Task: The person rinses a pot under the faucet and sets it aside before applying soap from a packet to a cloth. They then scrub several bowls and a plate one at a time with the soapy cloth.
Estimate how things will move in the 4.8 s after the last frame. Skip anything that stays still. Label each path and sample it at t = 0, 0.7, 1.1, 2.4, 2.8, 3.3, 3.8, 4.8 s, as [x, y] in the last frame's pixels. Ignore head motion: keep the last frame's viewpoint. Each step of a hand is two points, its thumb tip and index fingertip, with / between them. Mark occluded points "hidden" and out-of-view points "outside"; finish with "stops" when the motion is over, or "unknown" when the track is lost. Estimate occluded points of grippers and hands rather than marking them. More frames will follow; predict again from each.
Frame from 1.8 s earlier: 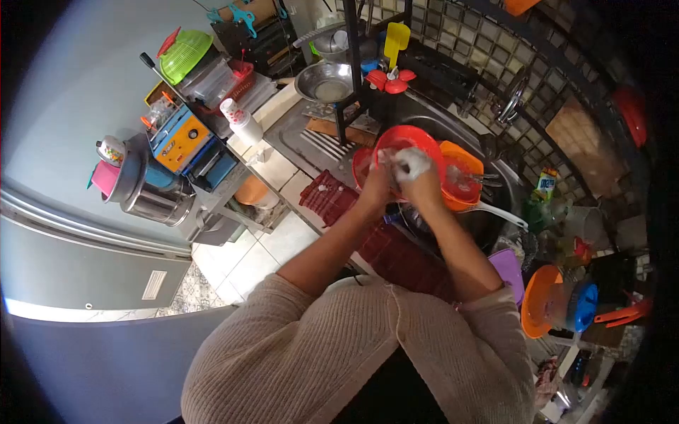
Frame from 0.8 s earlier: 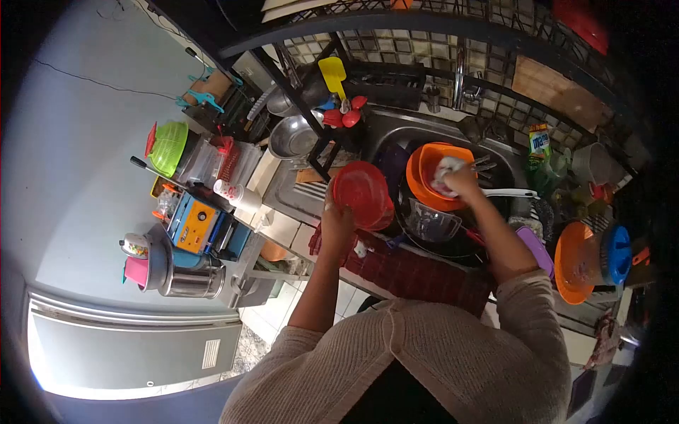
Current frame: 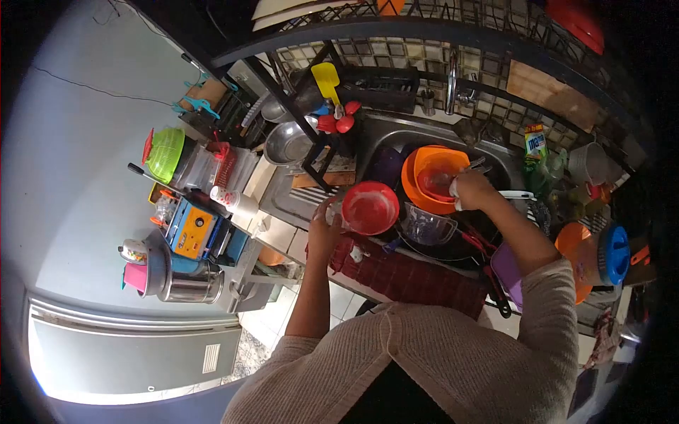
soapy cloth: [457, 189] [444, 208] [406, 202] [390, 194] [384, 181] [377, 197] [435, 183] [487, 191]
red plastic bowl: [437, 182] [408, 192] [410, 181] [398, 181] [397, 201] [381, 189] [360, 203] [368, 208]
square orange bowl: [439, 174] [439, 174] [439, 174] [439, 174] [439, 174] [439, 174] [439, 174] [452, 187]
left hand: [337, 215]/[332, 201] [397, 206]/[397, 193] [387, 191]/[395, 187] [377, 198]/[373, 190] [361, 195]/[377, 192] [359, 192]/[363, 189] [344, 209]/[335, 191] [423, 193]/[416, 192]
right hand: [463, 202]/[461, 196] [441, 211]/[434, 209] [401, 198]/[390, 185] [387, 200]/[386, 189] [379, 193]/[377, 189] [382, 203]/[379, 201] [431, 191]/[423, 182] [482, 199]/[478, 191]

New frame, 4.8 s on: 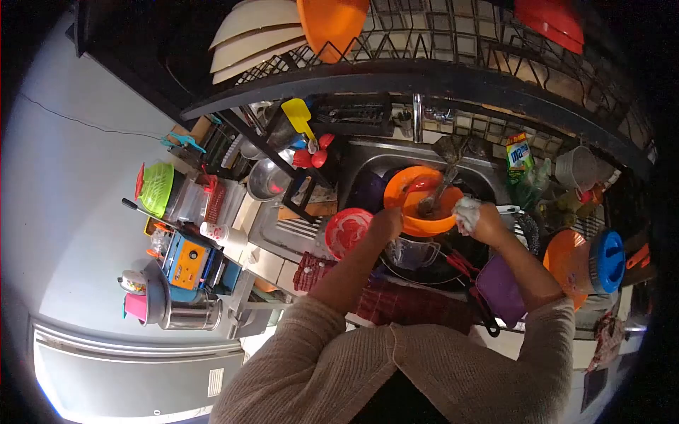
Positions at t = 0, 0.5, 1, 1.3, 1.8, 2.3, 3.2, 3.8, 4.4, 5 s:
soapy cloth: [466, 214] [477, 223] [442, 224] [433, 212] [374, 220] [344, 245] [321, 247] [319, 207] [317, 238] [348, 195]
red plastic bowl: [418, 184] [422, 197] [373, 196] [358, 199] [359, 216] [363, 226] [306, 217] [331, 199] [298, 203] [304, 207]
square orange bowl: [432, 211] [449, 221] [423, 212] [414, 217] stops
left hand: [404, 218]/[398, 217] [410, 196]/[410, 193] [357, 204]/[353, 194] [346, 211]/[337, 190] [372, 234]/[340, 207] [324, 230]/[343, 217] [283, 221]/[314, 213] [304, 204]/[325, 198] [272, 210]/[301, 192] [275, 205]/[303, 190]
right hand: [461, 222]/[456, 215] [471, 225]/[470, 220] [433, 231]/[437, 227] [423, 200]/[426, 203] [367, 222]/[361, 216] [336, 247]/[330, 228] [314, 248]/[314, 234] [317, 218]/[307, 200] [312, 249]/[304, 227] [331, 197]/[337, 183]

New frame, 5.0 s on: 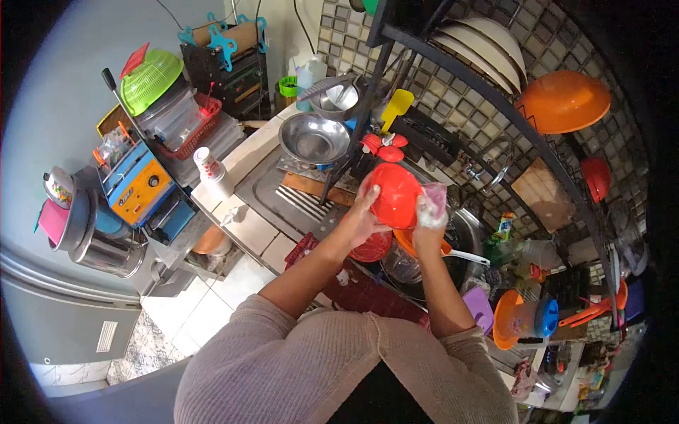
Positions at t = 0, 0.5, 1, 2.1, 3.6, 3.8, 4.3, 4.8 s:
soapy cloth: [432, 205] [414, 211] [413, 234] [415, 194] [454, 196] [432, 210] [436, 205] [438, 225]
red plastic bowl: [394, 196] [398, 233] [419, 209] [389, 186] [427, 190] [416, 198] [405, 217] [399, 202]
left hand: [369, 180]/[378, 176] [404, 201]/[388, 208] [400, 200]/[407, 204] [373, 196]/[372, 171] [406, 196]/[406, 178] [398, 202]/[394, 182] [396, 203]/[395, 199] [395, 190]/[404, 190]
right hand: [418, 199]/[422, 189] [408, 203]/[403, 198] [405, 241]/[406, 234] [401, 193]/[405, 187] [438, 191]/[448, 181] [425, 201]/[433, 195] [422, 202]/[429, 194] [422, 213]/[431, 199]

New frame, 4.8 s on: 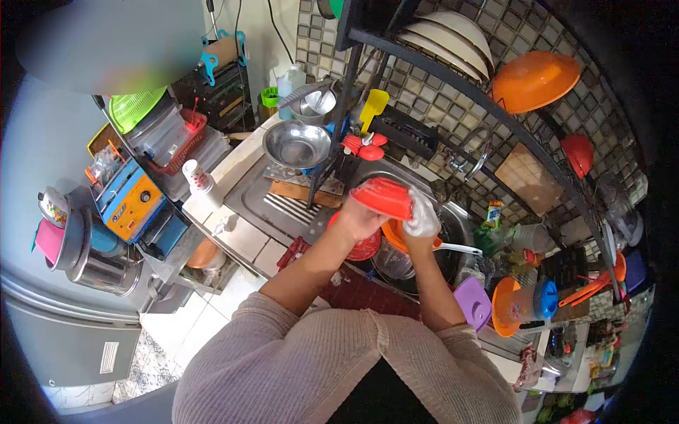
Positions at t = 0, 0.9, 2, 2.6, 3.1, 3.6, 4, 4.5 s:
soapy cloth: [421, 215] [392, 224] [365, 193] [374, 186] [407, 216] [432, 193] [395, 189] [441, 189]
red plastic bowl: [383, 198] [402, 217] [378, 246] [386, 235] [378, 195] [397, 197] [385, 216] [402, 174]
left hand: [377, 186]/[387, 186] [372, 211]/[384, 210] [371, 214]/[375, 213] [375, 210]/[375, 219] [346, 189]/[351, 180] [398, 204]/[382, 176] [403, 230]/[392, 202] [404, 203]/[382, 166]
right hand: [405, 205]/[412, 191] [376, 227]/[384, 206] [356, 195]/[366, 190] [363, 185]/[379, 188] [412, 184]/[397, 182] [420, 172]/[417, 176] [380, 181]/[397, 187] [452, 167]/[440, 160]

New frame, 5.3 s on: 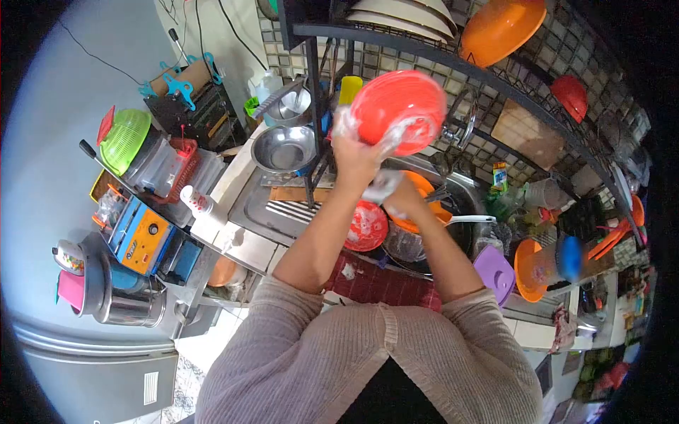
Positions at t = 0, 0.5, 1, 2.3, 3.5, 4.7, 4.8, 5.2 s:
soapy cloth: [381, 185] [372, 226] [385, 208] [422, 168] [438, 200] [399, 229] [399, 226] [388, 202]
red plastic bowl: [365, 226] [365, 226] [365, 226] [365, 226] [365, 226] [356, 224] [354, 223] [371, 202]
red plastic bowl: [399, 112] [448, 130] [412, 120] [390, 166] [416, 174] [432, 203] stops
left hand: [402, 132]/[371, 110] [439, 157]/[414, 121] [408, 140]/[373, 111] [345, 145]/[358, 152] [352, 201]/[349, 190] [341, 213]/[327, 205] [339, 212]/[330, 204] [357, 206]/[358, 200]
right hand: [370, 191]/[380, 191] [359, 238]/[349, 214] [359, 215]/[362, 211] [414, 143]/[403, 147] [433, 183]/[432, 185] [390, 212]/[390, 205] [395, 204]/[396, 196] [381, 202]/[379, 194]

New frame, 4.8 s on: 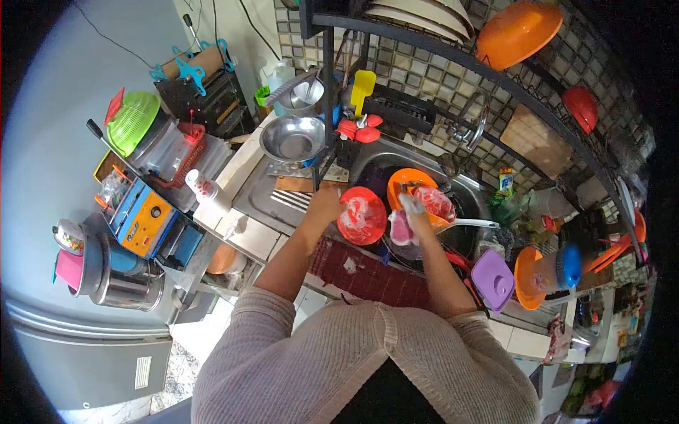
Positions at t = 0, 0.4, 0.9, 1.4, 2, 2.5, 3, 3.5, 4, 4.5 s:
soapy cloth: [403, 224] [395, 197] [385, 193] [385, 198] [389, 203] [394, 212] [405, 159] [410, 191] [409, 207] [437, 206]
red plastic bowl: [361, 215] [378, 196] [379, 182] [392, 173] [373, 171] [371, 192] [397, 199] [373, 198] [393, 177] [425, 199]
left hand: [345, 205]/[335, 196] [363, 200]/[364, 194] [367, 200]/[370, 189] [369, 177]/[369, 173] [374, 174]/[376, 168] [345, 170]/[375, 168] [376, 184]/[386, 175] [342, 186]/[356, 182] [376, 185]/[392, 185] [346, 207]/[338, 198]
right hand: [401, 201]/[402, 193] [388, 197]/[386, 189] [383, 196]/[384, 187] [382, 193]/[379, 180] [374, 207]/[379, 174] [384, 221]/[377, 207] [394, 161]/[393, 159] [389, 187]/[398, 185] [399, 214]/[402, 199] [430, 211]/[434, 199]

